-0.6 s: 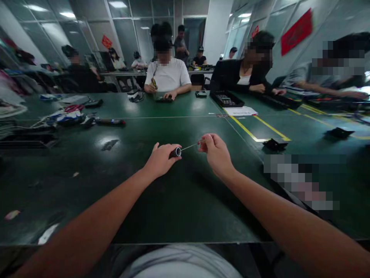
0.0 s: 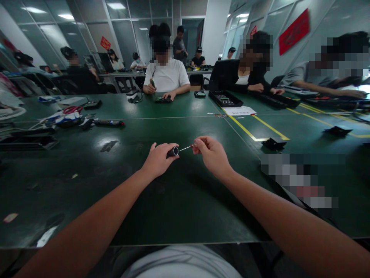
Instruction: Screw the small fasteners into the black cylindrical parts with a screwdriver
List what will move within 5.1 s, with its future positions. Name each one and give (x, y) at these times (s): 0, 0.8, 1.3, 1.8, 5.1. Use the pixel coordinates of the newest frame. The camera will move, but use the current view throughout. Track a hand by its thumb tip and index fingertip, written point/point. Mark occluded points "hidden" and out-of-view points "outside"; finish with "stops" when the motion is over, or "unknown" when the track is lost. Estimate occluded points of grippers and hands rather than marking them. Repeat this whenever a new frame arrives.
small red-handled screwdriver: (191, 147) (196, 143) (196, 145) (198, 141) (195, 143)
right hand: (196, 139)/(193, 142) (204, 136)/(201, 139) (202, 136)/(200, 140) (205, 134)/(203, 138) (203, 136)/(200, 139)

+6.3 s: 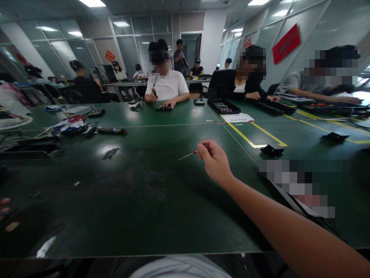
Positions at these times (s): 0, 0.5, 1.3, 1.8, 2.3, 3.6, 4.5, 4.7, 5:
small red-handled screwdriver: (194, 152) (194, 153) (199, 154) (190, 153) (191, 152) (191, 157) (190, 159) (191, 160) (188, 154)
right hand: (199, 146)/(197, 149) (198, 146)/(196, 149) (199, 145)/(199, 148) (192, 151)/(192, 149) (194, 150)/(193, 147) (194, 152)/(189, 151) (193, 155)/(189, 150) (193, 153)/(191, 153) (191, 153)/(192, 153)

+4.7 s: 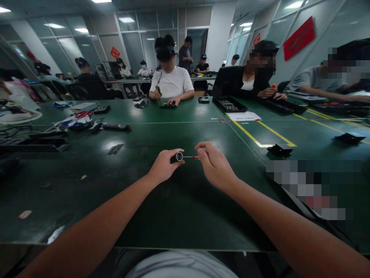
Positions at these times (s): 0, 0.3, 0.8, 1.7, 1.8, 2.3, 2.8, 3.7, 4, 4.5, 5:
small red-handled screwdriver: (195, 158) (193, 152) (200, 150) (197, 153) (195, 153) (196, 153) (195, 153) (200, 150) (199, 150) (196, 153) (196, 153)
right hand: (198, 150)/(195, 150) (196, 151)/(196, 150) (208, 140)/(206, 146) (204, 144)/(198, 148) (203, 147)/(197, 145) (202, 148)/(197, 147) (201, 147)/(197, 151) (207, 139)/(205, 145) (205, 141)/(203, 145) (203, 146)/(198, 147) (201, 149)/(198, 147)

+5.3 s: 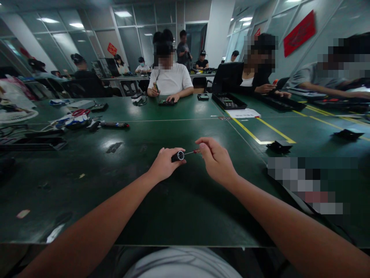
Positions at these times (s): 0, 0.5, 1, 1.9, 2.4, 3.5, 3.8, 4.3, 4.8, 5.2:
small red-handled screwdriver: (196, 152) (203, 147) (201, 146) (197, 149) (196, 149) (194, 149) (195, 144) (200, 145) (200, 145) (196, 146)
right hand: (200, 144)/(196, 145) (213, 134)/(210, 142) (207, 137)/(204, 142) (206, 140)/(198, 147) (202, 145)/(196, 143) (198, 145)/(194, 144) (203, 138)/(199, 139) (210, 135)/(206, 140) (208, 136)/(205, 140) (205, 139)/(202, 141)

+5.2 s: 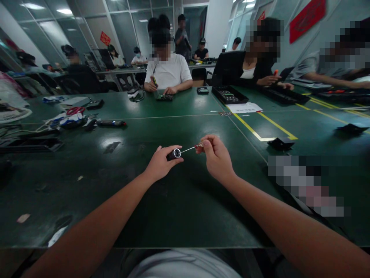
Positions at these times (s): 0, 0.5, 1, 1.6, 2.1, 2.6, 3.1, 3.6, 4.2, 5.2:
black cylindrical part with silver rim: (174, 154) (174, 155) (175, 156) (175, 156) (174, 156) (177, 158) (175, 156) (173, 154) (174, 155) (176, 163)
left hand: (182, 159)/(182, 147) (182, 160)/(182, 148) (183, 161)/(183, 149) (183, 162)/(184, 149) (182, 161)/(183, 149) (184, 162)/(185, 150) (182, 161)/(183, 149) (180, 158)/(181, 147) (180, 160)/(180, 148) (180, 167)/(181, 162)
right hand: (204, 140)/(201, 141) (201, 142)/(198, 144) (201, 146)/(199, 141) (202, 143)/(195, 143) (202, 143)/(195, 146) (206, 138)/(201, 143) (205, 137)/(202, 142) (199, 143)/(197, 144) (206, 139)/(203, 142) (204, 140)/(202, 142)

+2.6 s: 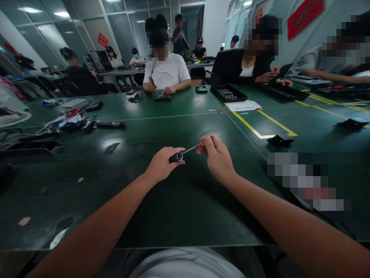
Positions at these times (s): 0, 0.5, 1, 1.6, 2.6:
left hand: (183, 162)/(184, 149) (181, 160)/(182, 149) (180, 158)/(180, 146) (179, 159)/(180, 148) (179, 166)/(181, 161)
right hand: (205, 137)/(200, 142) (203, 136)/(201, 141) (197, 142)/(196, 143) (204, 138)/(202, 141) (203, 139)/(201, 141)

